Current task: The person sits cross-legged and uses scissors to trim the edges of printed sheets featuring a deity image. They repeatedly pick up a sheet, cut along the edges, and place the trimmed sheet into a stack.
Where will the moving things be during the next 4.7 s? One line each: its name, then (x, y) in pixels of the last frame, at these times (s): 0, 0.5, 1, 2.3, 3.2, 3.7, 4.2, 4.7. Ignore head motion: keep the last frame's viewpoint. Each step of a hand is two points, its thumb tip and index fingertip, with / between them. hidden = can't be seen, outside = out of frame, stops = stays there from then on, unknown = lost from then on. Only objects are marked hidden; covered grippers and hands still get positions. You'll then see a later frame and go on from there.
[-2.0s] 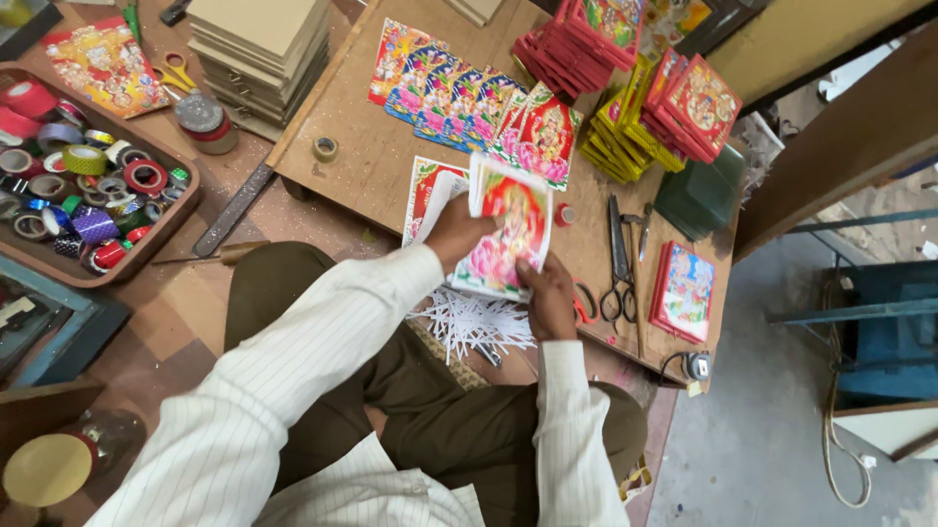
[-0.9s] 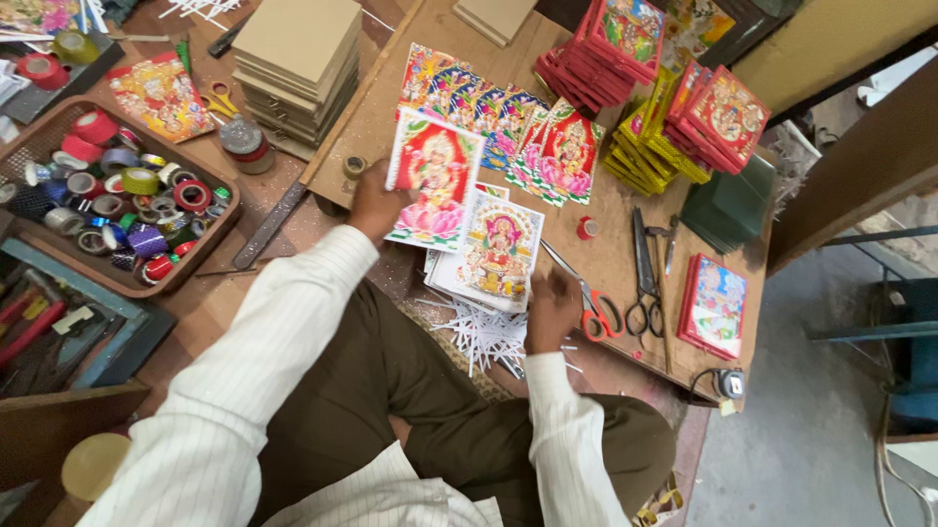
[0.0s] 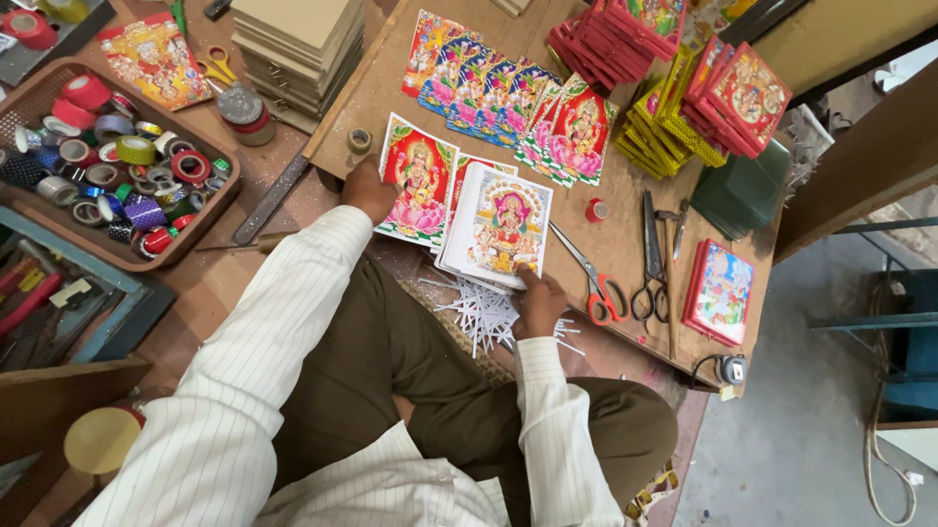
red deity prints: (418, 181) (425, 181) (445, 200) (426, 171) hidden hidden hidden hidden
thick stack of white deity prints: (501, 227) (529, 243) (546, 246) (509, 228) (425, 176) (415, 167) stops
thin bunch of white deity prints: hidden hidden hidden hidden hidden (482, 199) (506, 231) (512, 227)
small brown tape roll: (359, 141) (359, 141) (359, 141) (363, 142) (263, 297) (254, 286) stops
left hand: (398, 186)/(388, 167) (412, 183)/(399, 167) (422, 212)/(409, 181) (374, 174)/(370, 145) (267, 294)/(262, 290) (414, 244)/(412, 202) (406, 242)/(421, 218) (423, 248)/(438, 236)
right hand: (523, 264)/(523, 268) (554, 280)/(552, 273) (565, 277)/(559, 264) (534, 266)/(531, 247) (447, 228)/(455, 226) (513, 242)/(507, 246) (529, 276)/(526, 278) (484, 251)/(476, 255)

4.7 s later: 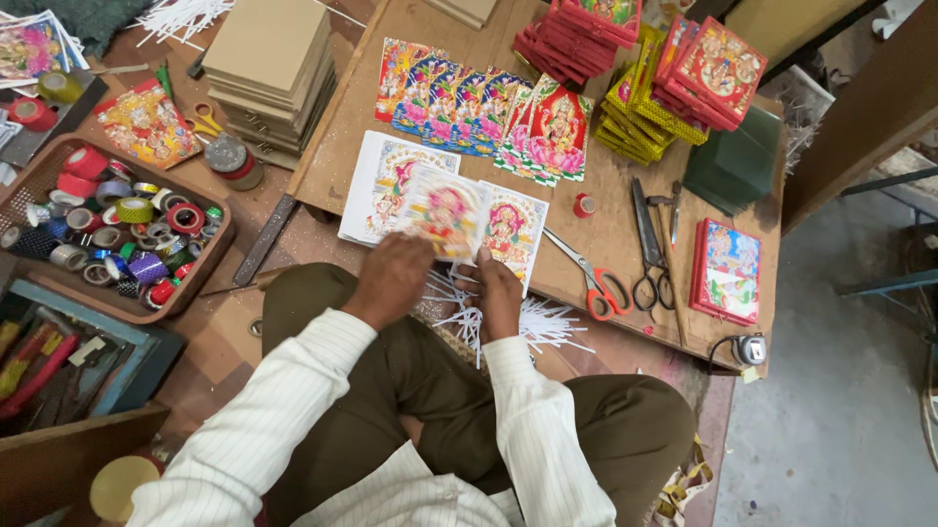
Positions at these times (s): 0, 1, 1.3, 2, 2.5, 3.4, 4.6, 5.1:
thin bunch of white deity prints: (507, 234) (504, 238) (497, 236) (529, 225) (522, 233) (504, 255) (453, 190) (461, 200)
orange-handled scissors: (594, 277) (594, 277) (594, 277) (594, 277) (594, 277) (594, 277) (505, 328) (507, 322)
left hand: (419, 267)/(433, 253) (452, 279)/(448, 264) (465, 276)/(456, 260) (501, 229)/(502, 219) (502, 238)/(504, 220) (499, 279)/(501, 268) (467, 210)/(478, 203) (473, 221)/(487, 215)
right hand: (482, 262)/(476, 267) (525, 276)/(547, 278) (517, 276)/(526, 274) (541, 249)/(546, 233) (532, 250)/(537, 238) (531, 264)/(528, 250) (503, 365)/(482, 329) (495, 355)/(487, 324)

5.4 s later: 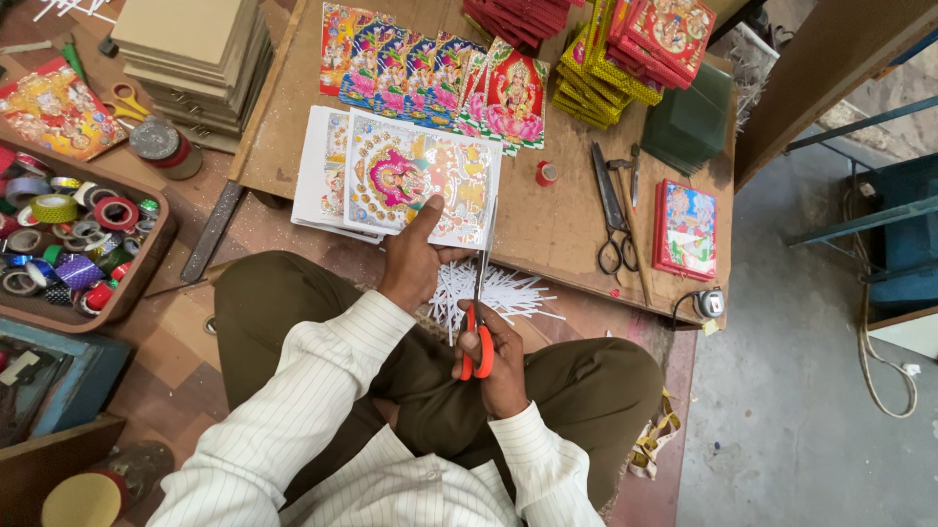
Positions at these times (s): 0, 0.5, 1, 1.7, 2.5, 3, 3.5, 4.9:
thin bunch of white deity prints: (422, 179) (422, 182) (428, 186) (445, 212) (450, 220) (451, 234) (459, 251) (436, 207)
orange-handled scissors: (478, 300) (477, 301) (476, 307) (488, 298) (490, 302) (492, 309) (560, 268) (482, 333)
left hand: (436, 200)/(449, 194) (437, 201)/(452, 197) (441, 206)/(459, 205) (454, 234)/(467, 231) (456, 244)/(468, 240) (457, 257)/(468, 254) (456, 272)/(468, 257) (424, 223)/(428, 211)
right hand: (466, 334)/(461, 303) (464, 334)/(461, 305) (459, 337)/(460, 308) (477, 322)/(472, 302) (481, 324)/(476, 303) (483, 322)/(482, 298) (527, 286)/(539, 264) (469, 374)/(466, 340)

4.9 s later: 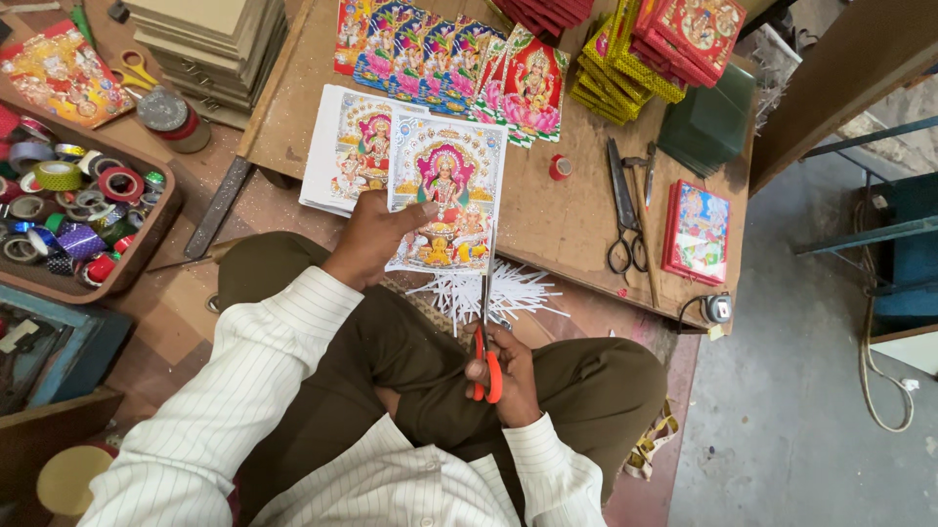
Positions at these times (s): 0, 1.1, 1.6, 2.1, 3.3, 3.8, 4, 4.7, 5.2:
thin bunch of white deity prints: (446, 195) (458, 201) (465, 223) (467, 223) (470, 239) (471, 245) (468, 247) (481, 239) (466, 192)
orange-handled scissors: (485, 325) (488, 323) (493, 317) (491, 316) (498, 304) (500, 301) (501, 300) (583, 251) (548, 253)
left hand: (432, 210)/(437, 198) (442, 216)/(447, 210) (450, 235)/(455, 228) (451, 235)/(455, 230) (453, 252)/(460, 243) (454, 255)/(458, 246) (453, 258)/(458, 244) (422, 208)/(445, 211) (463, 214)/(479, 207)
right hand: (469, 365)/(468, 331) (458, 363)/(470, 333) (465, 342)/(473, 324) (463, 342)/(474, 321) (469, 318)/(477, 297) (468, 311)/(478, 296) (470, 314)/(483, 297) (541, 262)/(562, 245) (505, 254)/(528, 245)

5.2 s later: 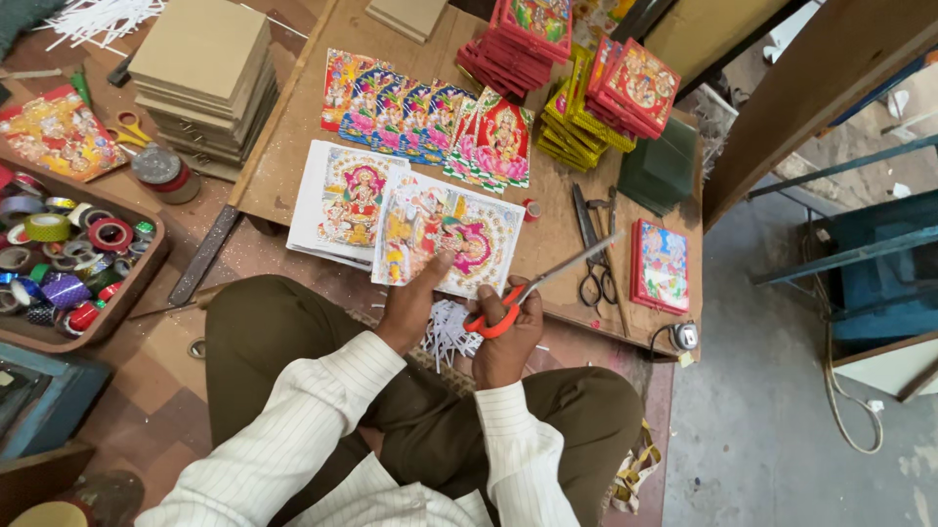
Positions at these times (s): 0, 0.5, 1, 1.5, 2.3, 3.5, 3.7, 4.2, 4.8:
thin bunch of white deity prints: (447, 234) (424, 218) (427, 224) (427, 227) (442, 243) (443, 259) (440, 261) (452, 265) (429, 222)
orange-handled scissors: (526, 290) (469, 343) (470, 337) (470, 340) (479, 331) (482, 333) (495, 328) (538, 296) (471, 363)
left hand: (445, 254)/(459, 248) (423, 238)/(438, 228) (426, 243)/(439, 234) (426, 247)/(437, 236) (437, 263)/(447, 250) (441, 279)/(452, 271) (439, 281)/(450, 271) (430, 271)/(442, 263) (411, 236)/(412, 241)
right hand: (486, 292)/(507, 282) (442, 381)/(450, 357) (442, 371)/(452, 351) (438, 370)/(450, 351) (450, 354)/(461, 339) (448, 347)/(460, 331) (462, 346)/(477, 330) (496, 312)/(515, 294) (452, 407)/(453, 370)

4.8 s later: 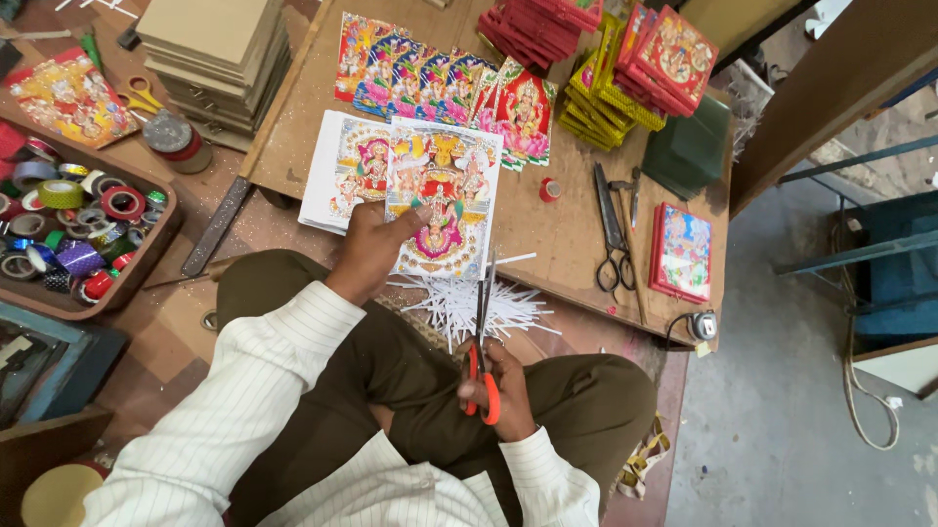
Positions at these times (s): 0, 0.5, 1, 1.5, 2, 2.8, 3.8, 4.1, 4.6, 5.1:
thin bunch of white deity prints: (443, 199) (447, 208) (449, 210) (459, 222) (460, 224) (467, 241) (468, 256) (443, 246) (448, 275) (492, 230)
orange-handled scissors: (481, 344) (483, 334) (483, 336) (484, 330) (484, 322) (489, 321) (494, 314) (516, 305) (546, 256) (550, 296)
left hand: (424, 213)/(425, 218) (431, 221)/(437, 223) (430, 223)/(437, 227) (442, 231)/(429, 245) (442, 234)/(445, 231) (449, 250)/(457, 247) (452, 264)/(456, 261) (430, 254)/(433, 226) (435, 283)/(437, 277) (414, 226)/(400, 199)
right hand: (461, 387)/(463, 350) (455, 372)/(465, 345) (452, 370)/(465, 348) (454, 363)/(465, 339) (451, 350)/(466, 333) (459, 340)/(468, 321) (460, 321)/(469, 308) (484, 315)/(499, 309) (551, 291)/(558, 261) (536, 231)/(530, 229)

